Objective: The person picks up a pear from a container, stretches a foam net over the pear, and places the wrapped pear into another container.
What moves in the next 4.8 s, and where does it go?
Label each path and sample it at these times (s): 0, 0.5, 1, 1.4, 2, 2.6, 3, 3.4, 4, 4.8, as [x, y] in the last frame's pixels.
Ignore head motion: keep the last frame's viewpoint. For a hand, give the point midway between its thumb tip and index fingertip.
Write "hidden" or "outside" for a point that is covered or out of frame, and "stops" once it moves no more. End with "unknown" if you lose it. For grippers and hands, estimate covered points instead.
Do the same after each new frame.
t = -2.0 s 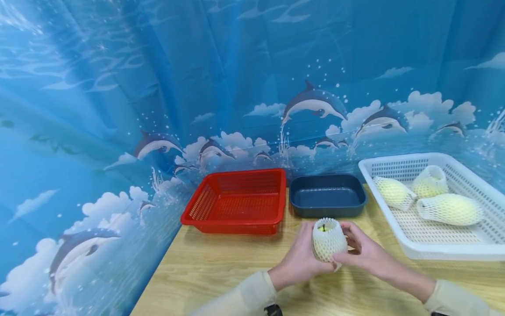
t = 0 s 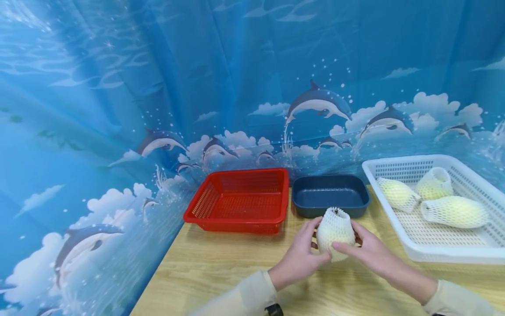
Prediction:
yellow pear in white foam net: [335, 234] [331, 233] [336, 238] [339, 237] [339, 240] [348, 230] [368, 214] [383, 198] [400, 186] [420, 213]
left hand: [330, 236] [334, 238] [332, 240] [338, 240] [338, 242] [346, 234] [364, 244] [389, 246] [408, 238] [411, 238]
right hand: [336, 231] [335, 232] [338, 234] [337, 234] [337, 237] [345, 228] [368, 206] [381, 189] [394, 183] [408, 204]

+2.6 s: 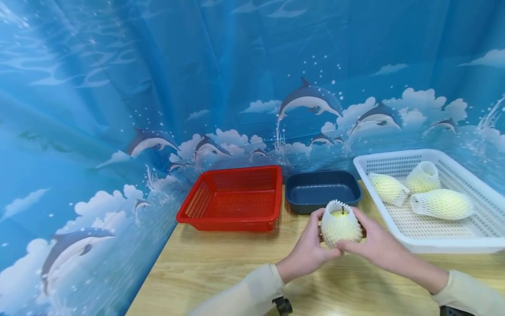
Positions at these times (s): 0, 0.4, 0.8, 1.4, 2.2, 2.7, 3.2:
yellow pear in white foam net: [341, 226] [360, 209] [374, 192] [391, 181] [409, 207] hidden hidden
left hand: [338, 230] [357, 238] [380, 240] [399, 231] stops
right hand: [338, 223] [360, 201] [372, 184] [384, 178] [398, 198] unknown

